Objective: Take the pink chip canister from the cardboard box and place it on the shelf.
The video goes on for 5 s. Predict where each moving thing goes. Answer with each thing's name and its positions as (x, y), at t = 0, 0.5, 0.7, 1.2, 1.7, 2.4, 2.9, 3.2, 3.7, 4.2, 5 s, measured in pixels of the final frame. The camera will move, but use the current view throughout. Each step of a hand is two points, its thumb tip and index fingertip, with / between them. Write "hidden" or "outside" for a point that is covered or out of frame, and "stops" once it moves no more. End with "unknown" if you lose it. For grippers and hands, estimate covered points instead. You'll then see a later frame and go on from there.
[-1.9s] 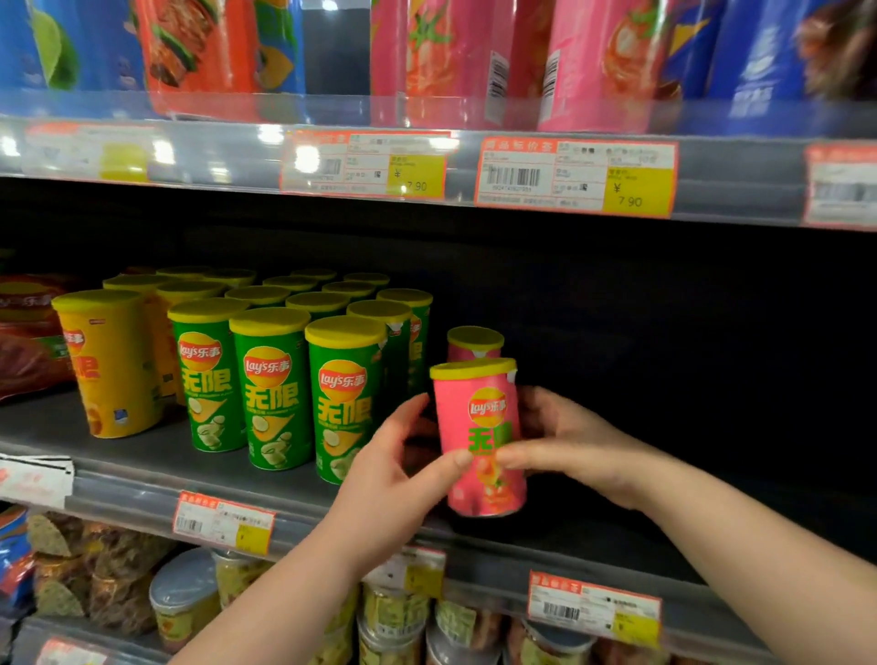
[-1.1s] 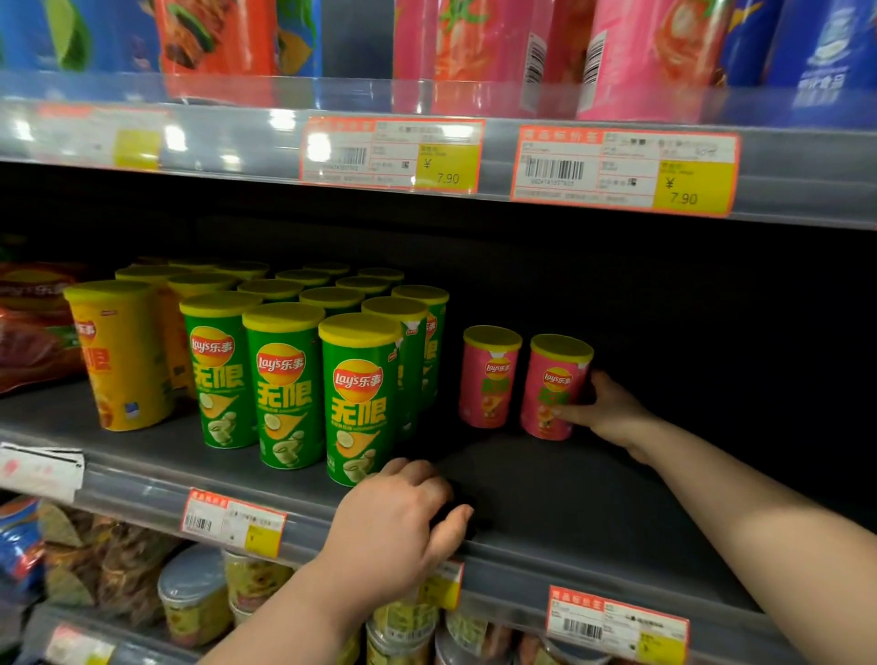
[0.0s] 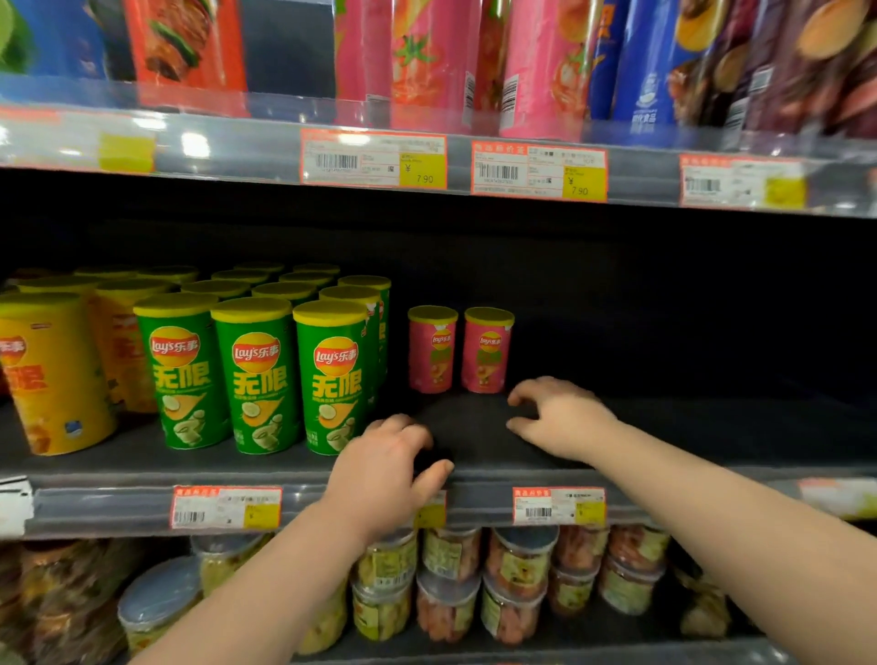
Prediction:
left hand: (453, 461)/(430, 445) (467, 550)/(449, 501) (440, 616)/(426, 560) outside outside unknown
right hand: (503, 415)/(505, 393) (510, 514)/(509, 481) (491, 594)/(487, 549) outside outside unknown

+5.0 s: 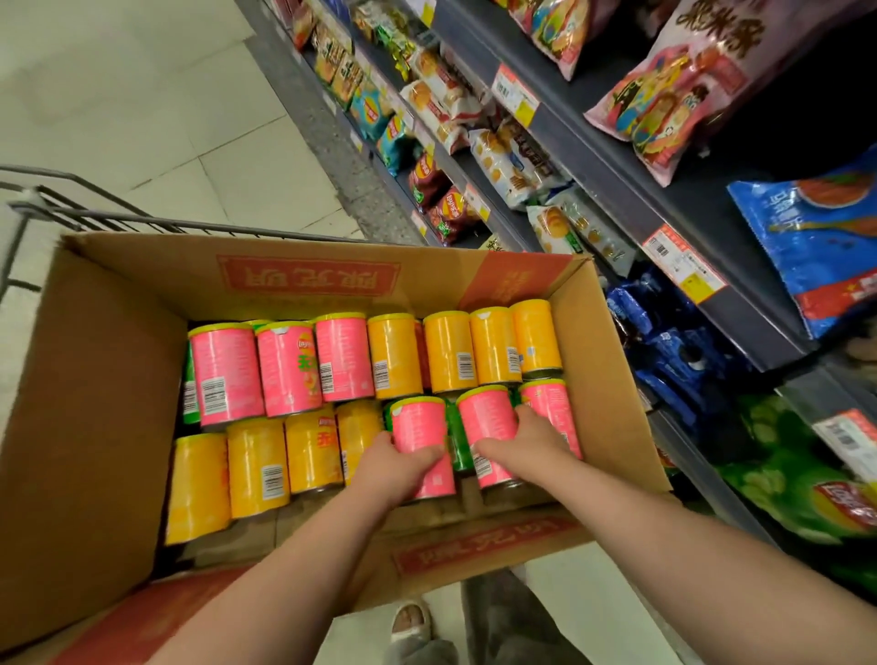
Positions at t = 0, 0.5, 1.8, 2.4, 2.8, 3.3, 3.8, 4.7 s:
pink chip canister: (491, 436) (469, 491) outside hidden hidden hidden hidden hidden
pink chip canister: (423, 447) (375, 495) outside hidden hidden hidden hidden hidden
left hand: (444, 443)/(402, 437) (405, 495)/(370, 457) outside unknown
right hand: (473, 442)/(503, 418) (446, 497)/(490, 439) outside unknown

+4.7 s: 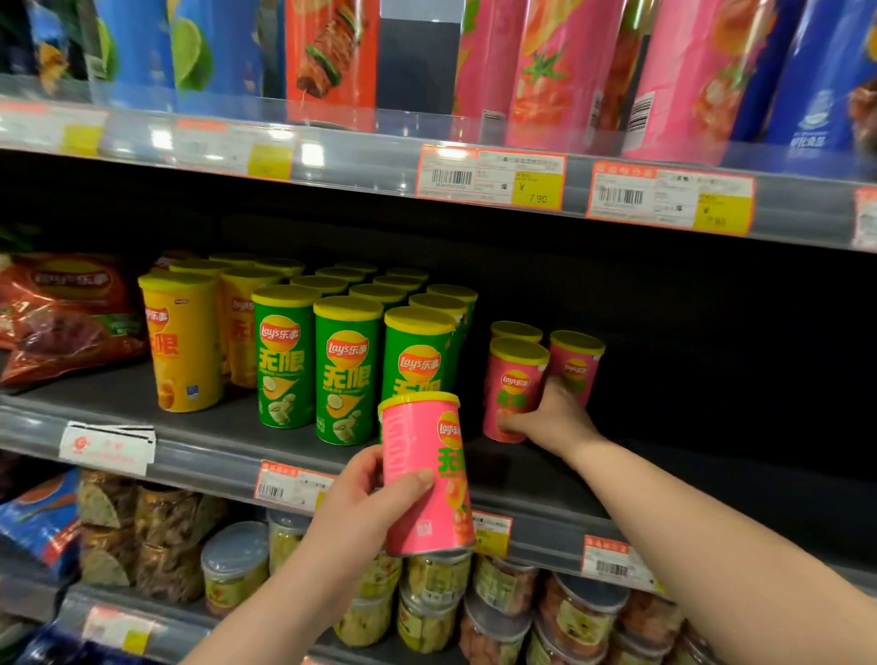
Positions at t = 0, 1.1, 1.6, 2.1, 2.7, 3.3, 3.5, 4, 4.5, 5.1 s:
pink chip canister: (513, 391) (509, 370) stops
pink chip canister: (426, 473) (506, 433) (574, 410) (567, 385) stops
left hand: (432, 483)/(420, 453) (518, 444)/(498, 407) (541, 523)/(511, 488) (537, 519)/(507, 476) (535, 517)/(513, 466) (534, 512)/(518, 468) (539, 531)/(528, 479) (495, 657)/(485, 607) outside outside
right hand: (492, 423)/(521, 386) (518, 409)/(507, 404) (557, 428)/(589, 385) (550, 403)/(584, 367) (550, 405)/(581, 370) (568, 456)/(581, 421) (565, 486)/(577, 447) (529, 630)/(539, 583) outside outside

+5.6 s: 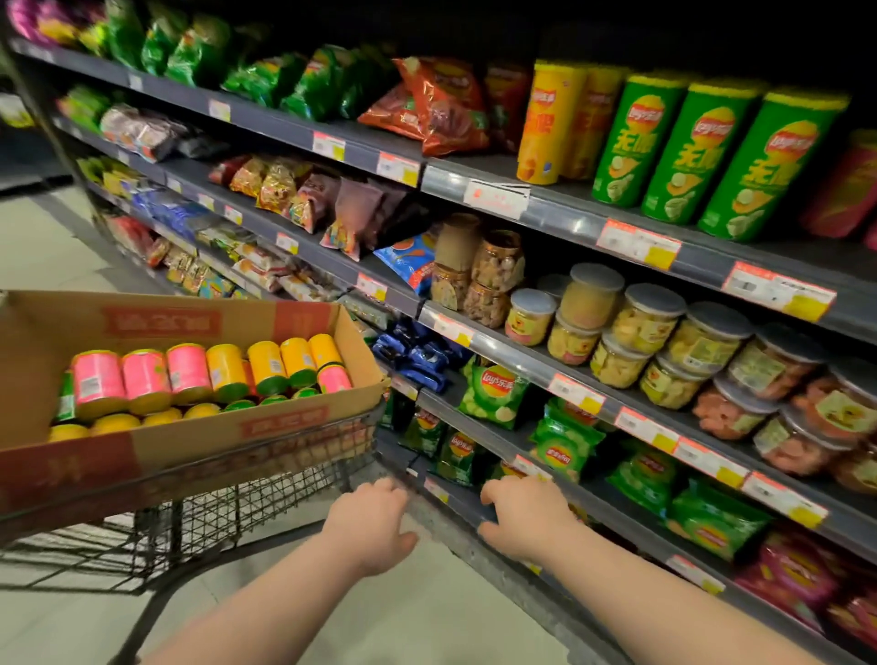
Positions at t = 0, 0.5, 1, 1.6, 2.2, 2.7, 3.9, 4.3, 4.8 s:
pink chip canister: (334, 380) (334, 380) (334, 380) (334, 380) (329, 383) (329, 395) (276, 387) (251, 367) (256, 372)
pink chip canister: (99, 384) (99, 384) (99, 384) (99, 384) (99, 384) (99, 384) (127, 367) (152, 362) (174, 368)
left hand: (418, 528)/(404, 501) (245, 492)/(238, 474) (194, 481)/(193, 467) (211, 394)/(206, 392) (210, 389)/(201, 385) (166, 384)/(150, 378) (152, 361)/(121, 372) (166, 355)/(139, 359) (193, 361)/(178, 361)
right hand: (480, 515)/(484, 495) (309, 476)/(324, 457) (258, 461)/(271, 448) (292, 380)/(300, 379) (323, 389)/(339, 376) (317, 399)/(339, 385) (264, 396)/(279, 382) (239, 374)/(255, 355) (237, 384)/(265, 358)

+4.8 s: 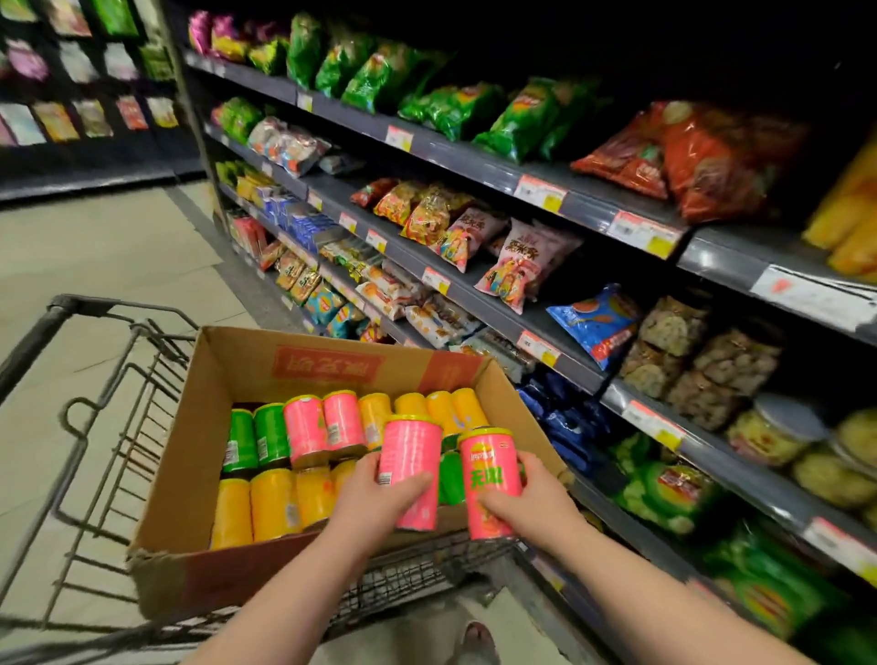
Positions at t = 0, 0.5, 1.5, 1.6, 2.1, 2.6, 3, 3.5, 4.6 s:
pink chip canister: (491, 483) (608, 541) outside outside outside outside outside outside outside
pink chip canister: (410, 472) (528, 519) outside outside outside outside outside outside outside
left hand: (438, 470)/(400, 452) (561, 532)/(518, 490) outside outside outside outside outside outside outside
right hand: (473, 500)/(497, 464) (597, 557)/(619, 511) outside outside outside outside outside outside outside

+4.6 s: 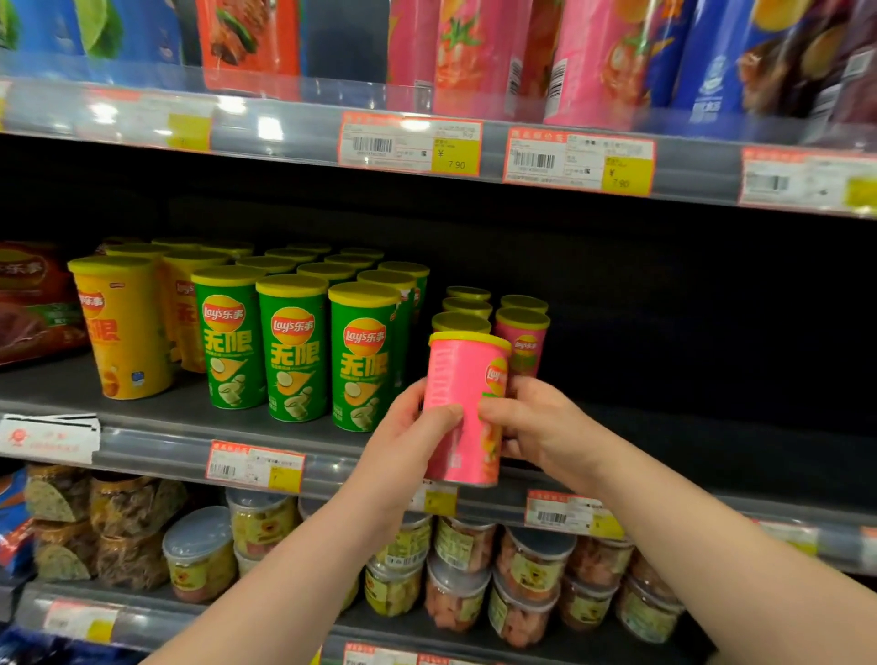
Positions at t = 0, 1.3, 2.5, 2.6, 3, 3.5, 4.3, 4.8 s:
pink chip canister: (465, 409) (519, 374) (523, 371) (523, 371) (523, 371) (523, 371) hidden hidden
left hand: (460, 406)/(462, 379) (453, 495)/(448, 461) (377, 662)/(376, 613) outside/(362, 637) outside outside unknown
right hand: (472, 408)/(457, 385) (504, 403)/(537, 369) (411, 663)/(426, 612) outside/(411, 632) outside outside outside unknown

